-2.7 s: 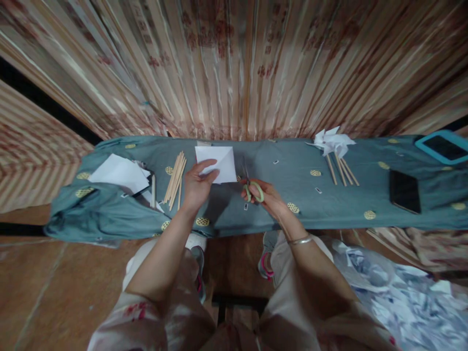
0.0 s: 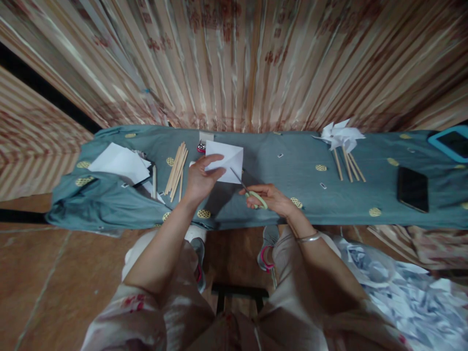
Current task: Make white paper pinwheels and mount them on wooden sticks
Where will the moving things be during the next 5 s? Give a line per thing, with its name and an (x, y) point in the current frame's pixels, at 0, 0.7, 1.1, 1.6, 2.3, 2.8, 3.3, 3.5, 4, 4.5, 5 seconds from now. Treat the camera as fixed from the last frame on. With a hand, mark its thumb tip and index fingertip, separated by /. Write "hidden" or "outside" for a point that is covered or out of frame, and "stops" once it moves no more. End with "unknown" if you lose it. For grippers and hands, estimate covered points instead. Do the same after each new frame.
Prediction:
white paper square: (224, 162) (227, 165) (227, 164) (228, 165) (228, 165) (224, 161) (225, 169) (236, 182) (244, 181) (245, 164) (241, 164)
green-handled scissors: (249, 191) (249, 191) (250, 191) (250, 191) (250, 191) (251, 192) (268, 175) (270, 170) (264, 172) (269, 165) (259, 169)
left hand: (224, 169)/(223, 158) (227, 172)/(226, 160) (227, 172)/(227, 159) (228, 173)/(227, 160) (228, 171)/(227, 159) (224, 168)/(220, 153) (229, 172)/(209, 144) (236, 181)/(226, 154) (245, 182)/(241, 166) (259, 187)/(250, 171) (246, 170)/(241, 169)
right hand: (245, 200)/(239, 197) (245, 201)/(240, 196) (245, 201)/(241, 196) (246, 200)/(241, 196) (245, 200)/(242, 195) (247, 202)/(243, 199) (261, 177)/(257, 176) (260, 172)/(259, 168) (255, 180)/(255, 171) (258, 166)/(260, 162) (248, 173)/(250, 166)

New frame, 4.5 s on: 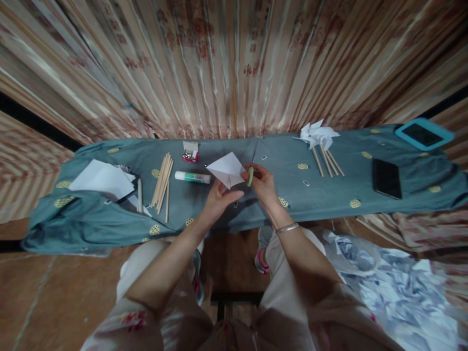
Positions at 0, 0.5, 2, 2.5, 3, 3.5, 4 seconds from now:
white paper square: (228, 171) (224, 170) (212, 162) (212, 163) (212, 162) (216, 164) (218, 165)
green-handled scissors: (252, 170) (242, 174) (236, 195) stops
left hand: (242, 191)/(233, 176) (229, 176)/(225, 175) (214, 169)/(209, 168) (214, 170)/(209, 167) (214, 169)/(209, 166) (218, 171)/(212, 171) (220, 173)/(214, 171)
right hand: (240, 171)/(244, 167) (231, 178)/(234, 172) (228, 203)/(226, 200) stops

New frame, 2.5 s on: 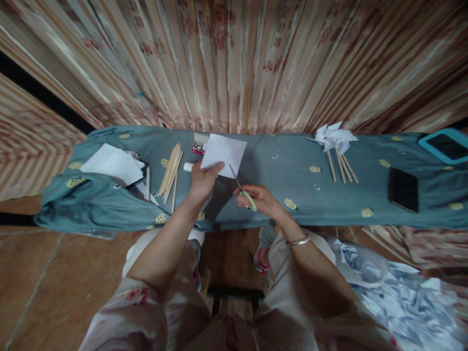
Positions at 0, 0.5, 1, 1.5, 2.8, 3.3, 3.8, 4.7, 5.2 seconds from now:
white paper square: (223, 156) (223, 156) (227, 158) (229, 159) (231, 161) (230, 160) (216, 154) (234, 175) (240, 166)
green-handled scissors: (244, 191) (244, 191) (244, 191) (245, 190) (245, 190) (245, 191) (245, 190) (257, 170) (265, 167)
left hand: (225, 163)/(220, 160) (225, 163)/(219, 159) (229, 165)/(222, 164) (230, 167)/(224, 165) (235, 169)/(230, 165) (233, 167)/(227, 164) (220, 161)/(214, 159) (231, 174)/(230, 173) (230, 165)/(232, 167)
right hand: (236, 200)/(234, 196) (235, 202)/(234, 195) (235, 200)/(235, 194) (236, 199)/(235, 194) (236, 199)/(237, 195) (236, 199)/(236, 197) (237, 198)/(238, 196) (245, 173)/(248, 173) (251, 167)/(256, 167)

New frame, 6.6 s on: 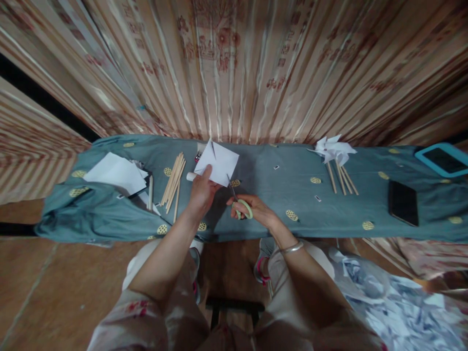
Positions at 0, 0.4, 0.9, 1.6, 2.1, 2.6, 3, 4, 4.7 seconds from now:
right hand: (232, 204)/(228, 207) (231, 206)/(229, 208) (230, 206)/(229, 208) (229, 208)/(229, 209) (229, 208)/(229, 209) (228, 209)/(229, 210) (228, 211)/(229, 210) stops

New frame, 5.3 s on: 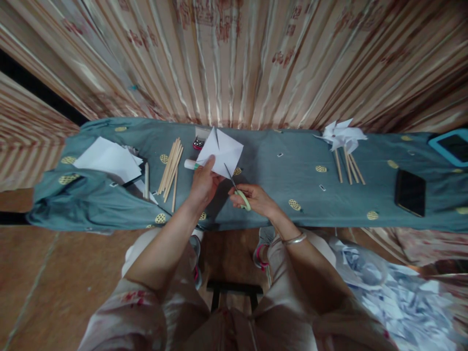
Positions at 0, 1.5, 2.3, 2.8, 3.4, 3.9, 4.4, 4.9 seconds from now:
white paper square: (221, 152) (225, 155) (225, 156) (226, 156) (213, 153) (232, 173) (241, 175) (240, 165)
green-handled scissors: (238, 190) (239, 189) (239, 189) (239, 190) (247, 195) (271, 174) (267, 174) (267, 171)
left hand: (216, 152)/(217, 159) (221, 155)/(221, 162) (222, 156)/(222, 165) (223, 156)/(221, 164) (210, 153)/(211, 152) (229, 171)/(227, 171) (237, 172)/(237, 173) (257, 185)/(250, 178)
right hand: (228, 201)/(231, 200) (229, 198)/(231, 196) (229, 199)/(232, 196) (228, 200)/(232, 197) (237, 203)/(240, 200) (258, 175)/(258, 172) (252, 180)/(256, 175) (252, 171)/(256, 168)

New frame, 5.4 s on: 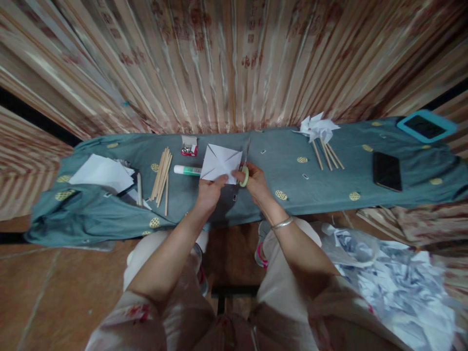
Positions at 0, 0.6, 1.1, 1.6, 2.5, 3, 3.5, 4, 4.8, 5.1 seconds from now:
white paper square: (221, 164) (205, 152) (208, 152) (212, 155) (213, 154) (214, 154) (215, 155) (217, 156) stops
green-handled scissors: (245, 170) (236, 184) stops
left hand: (230, 176)/(226, 170) (217, 162)/(210, 161) (220, 163)/(213, 162) (223, 167)/(217, 167) (220, 169)/(215, 170) (221, 169)/(216, 170) (223, 170)/(218, 168) (224, 171)/(219, 171) stops
right hand: (231, 170)/(235, 169) (227, 185)/(226, 188) (225, 198)/(227, 197) stops

